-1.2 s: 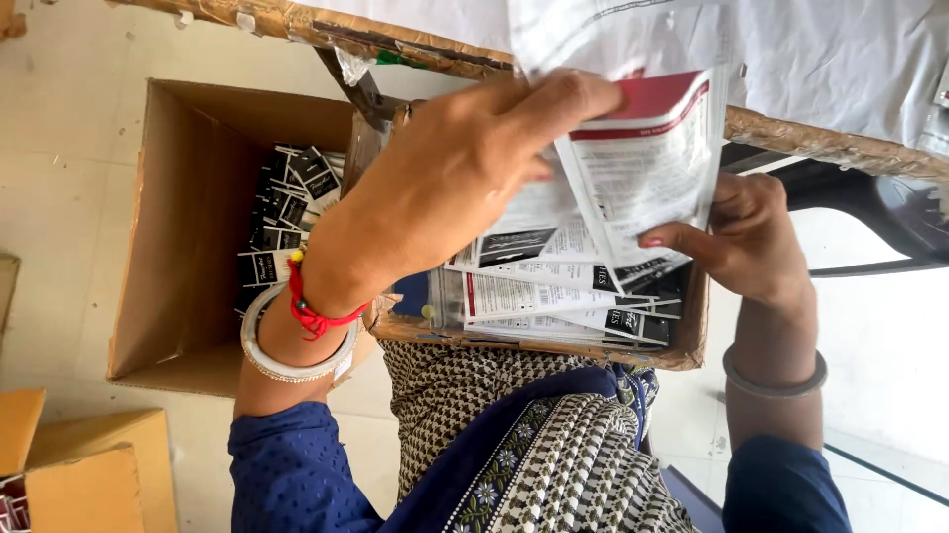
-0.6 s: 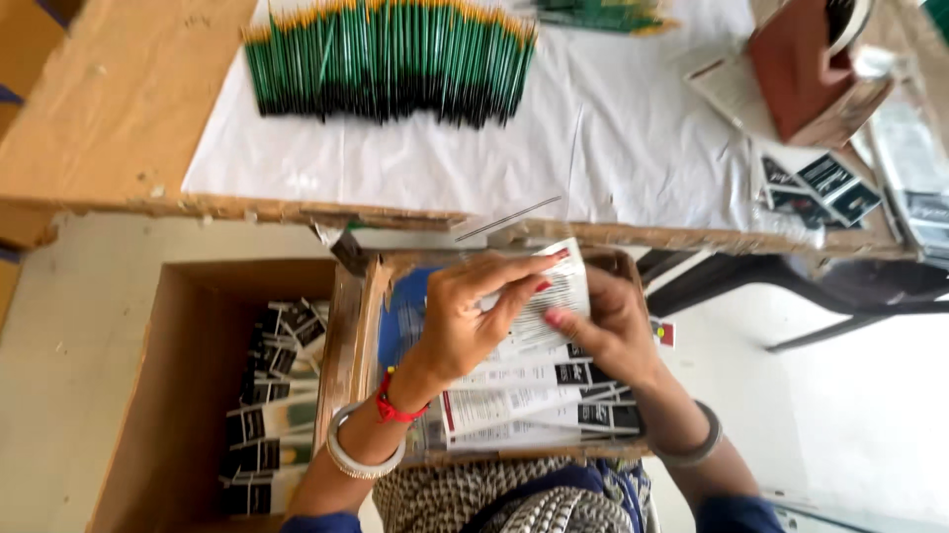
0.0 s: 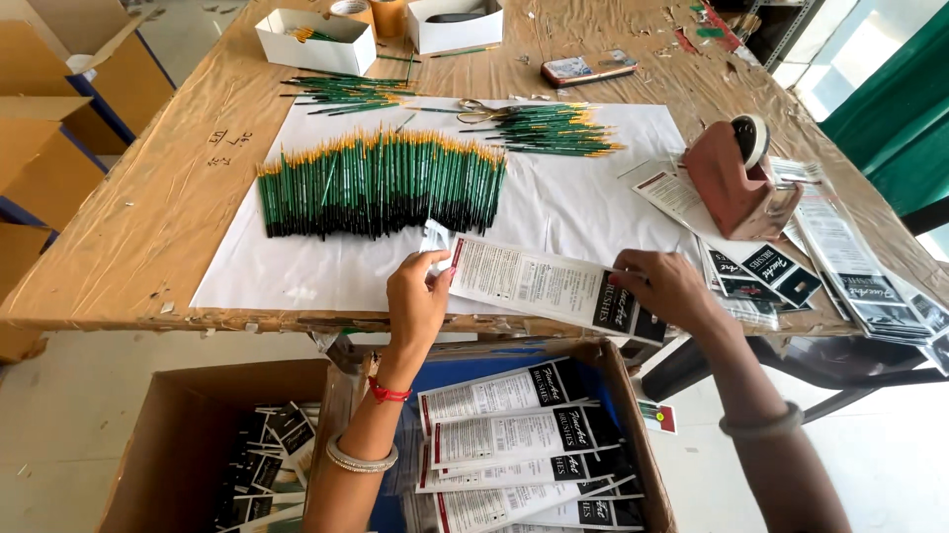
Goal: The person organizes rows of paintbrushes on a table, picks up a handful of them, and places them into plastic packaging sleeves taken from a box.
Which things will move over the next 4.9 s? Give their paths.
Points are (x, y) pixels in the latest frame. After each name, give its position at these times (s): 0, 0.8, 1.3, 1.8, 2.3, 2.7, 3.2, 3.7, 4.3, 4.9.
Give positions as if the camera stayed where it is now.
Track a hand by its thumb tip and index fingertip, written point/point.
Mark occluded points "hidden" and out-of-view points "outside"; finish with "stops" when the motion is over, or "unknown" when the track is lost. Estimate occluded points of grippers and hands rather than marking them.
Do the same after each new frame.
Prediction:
printed plastic packaging sleeve: (549, 286) (604, 287) stops
handful of green paintbrushes: hidden (516, 196) (519, 196) (533, 197) (567, 243) (552, 235) (548, 226) (546, 228) (546, 230) (541, 238)
left hand: (451, 269)/(447, 252) (457, 269)/(455, 254) (454, 268)/(451, 253) (451, 267)/(447, 254) (447, 261)/(450, 244) (564, 263)/(562, 246) (567, 259)/(577, 245) (569, 261)/(573, 240) (567, 259)/(574, 245) (563, 266)/(569, 253)
right hand: (616, 275)/(619, 272) (507, 182)/(522, 181) (510, 176)/(526, 186) (524, 186)/(534, 179) (549, 253)/(537, 258) (532, 273)/(526, 268) (530, 273)/(528, 258) (529, 274)/(526, 265) (531, 274)/(528, 254) (526, 279)/(527, 250)

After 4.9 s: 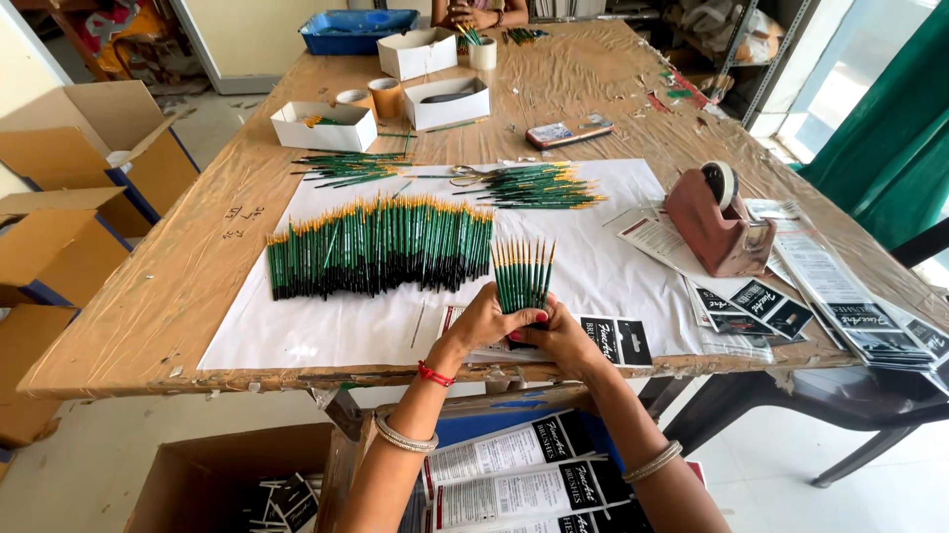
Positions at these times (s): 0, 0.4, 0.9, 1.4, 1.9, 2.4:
left hand: (543, 316)/(548, 303) (545, 320)/(542, 310) (479, 257)/(497, 264) (506, 270)/(502, 269) (517, 269)/(511, 267) (527, 266)/(522, 265)
right hand: (512, 331)/(511, 302) (513, 332)/(512, 316) (512, 329)/(501, 318) (505, 332)/(495, 326) (506, 328)/(492, 317) (511, 326)/(496, 309)

